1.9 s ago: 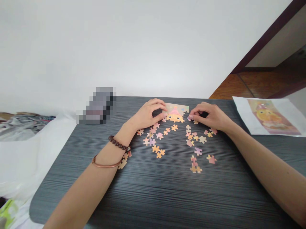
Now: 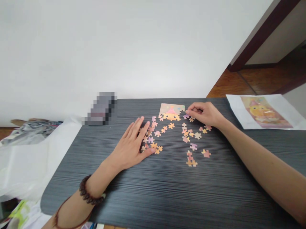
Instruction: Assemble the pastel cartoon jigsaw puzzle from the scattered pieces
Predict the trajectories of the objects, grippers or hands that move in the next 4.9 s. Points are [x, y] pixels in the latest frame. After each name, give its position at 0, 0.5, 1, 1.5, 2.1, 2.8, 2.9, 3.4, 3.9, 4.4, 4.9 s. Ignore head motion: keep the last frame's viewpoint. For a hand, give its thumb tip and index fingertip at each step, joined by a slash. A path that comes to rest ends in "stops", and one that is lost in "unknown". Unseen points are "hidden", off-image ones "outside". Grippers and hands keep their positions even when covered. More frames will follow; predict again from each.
grayish pink puzzle piece: [184, 125] [184, 125] [184, 125] [184, 125] [184, 125] [184, 125] [182, 125] [183, 122] [182, 120] [184, 121] [182, 118]
left hand: [154, 146]/[150, 121] [172, 143]/[166, 120] [167, 136]/[161, 121] [159, 118]/[161, 119] [162, 112]/[164, 108] [165, 116]/[169, 110] [166, 116]/[169, 111] [168, 119]/[173, 111] stops
right hand: [187, 112]/[188, 115] [187, 112]/[188, 115] [186, 112]/[189, 115] [187, 111]/[188, 114] [184, 117]/[186, 116] [181, 127]/[189, 118] [181, 127]/[189, 117] [182, 126]/[188, 118] [183, 124]/[181, 121] [186, 116]/[186, 118] [183, 122]/[183, 118]

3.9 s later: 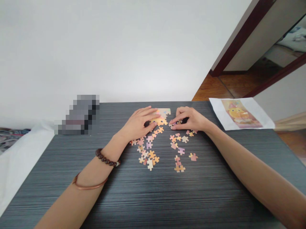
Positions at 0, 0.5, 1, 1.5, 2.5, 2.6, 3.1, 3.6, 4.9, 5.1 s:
grayish pink puzzle piece: [171, 125] [173, 126] [170, 123] [168, 119] stops
right hand: [172, 129]/[170, 125] [174, 121]/[175, 123] [172, 127]/[171, 123] [171, 121]/[168, 121] [171, 121]/[168, 122] [172, 121]/[167, 121] [181, 115]/[174, 114] [178, 120]/[178, 116] [183, 138]/[183, 137] [183, 138]/[182, 139]

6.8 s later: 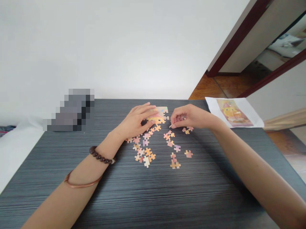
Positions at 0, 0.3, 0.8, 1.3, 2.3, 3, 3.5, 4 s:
cream puzzle piece: [171, 127] [168, 112] [165, 114] [164, 114] [166, 114] [166, 114] [166, 114] hidden
left hand: [153, 122]/[159, 114] [156, 130]/[163, 121] [159, 130]/[164, 122] [159, 129]/[164, 122] [158, 125]/[163, 121] [152, 117]/[159, 116] [151, 117]/[157, 117] [145, 121]/[145, 121]
right hand: [172, 127]/[174, 127] [171, 114]/[168, 112] [166, 114]/[164, 113] [166, 114]/[167, 116] [174, 105]/[169, 102] [174, 102]/[173, 102] [173, 107]/[171, 104] [169, 114]/[168, 112]

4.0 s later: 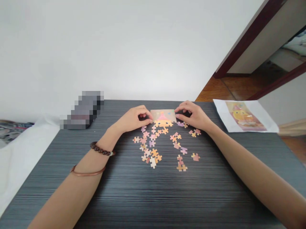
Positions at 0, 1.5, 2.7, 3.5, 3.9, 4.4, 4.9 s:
lilac puzzle piece with cream back: [153, 162] [153, 162] [153, 162] [153, 162] [153, 162] [160, 160] [163, 157]
orange pair of puzzle pieces: [157, 155] [157, 155] [157, 155] [157, 155] [159, 159] [167, 167] [167, 167]
left hand: [152, 121]/[151, 122] [156, 123]/[159, 116] [142, 134]/[144, 132] [143, 151]/[147, 135] [153, 162]/[151, 153] [157, 154]/[157, 160] [178, 148]/[176, 146]

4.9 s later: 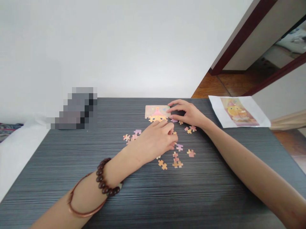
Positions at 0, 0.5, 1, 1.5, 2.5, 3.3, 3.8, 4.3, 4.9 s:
peach puzzle piece: [188, 130] [188, 130] [188, 130] [188, 130] [188, 130] [188, 130] hidden hidden [146, 121]
pink and orange puzzle piece: [170, 136] [171, 136] [171, 137] [165, 136] [147, 120] hidden hidden hidden hidden
left hand: [174, 145]/[172, 143] [174, 145]/[175, 147] [171, 138]/[171, 135] [164, 135]/[162, 139] [146, 120]/[147, 122] [186, 149]/[186, 134] [180, 138]/[179, 137] [171, 135]/[171, 137] [143, 120]/[146, 122]

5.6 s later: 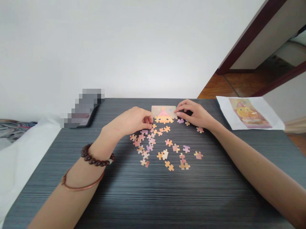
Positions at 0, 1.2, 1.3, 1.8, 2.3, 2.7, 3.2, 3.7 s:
pink and yellow puzzle piece: [176, 148] [176, 148] [176, 148] [176, 148] [176, 148] [177, 149] [176, 148] [158, 122]
lilac puzzle piece with cream back: [165, 154] [165, 154] [165, 154] [169, 148] [167, 150] stops
left hand: [150, 127]/[151, 127] [158, 139]/[162, 140] [162, 151]/[163, 149] [166, 145]/[168, 152] [162, 142]/[164, 147] [174, 148]/[176, 145] [177, 149]/[176, 150] [155, 126]/[156, 124]

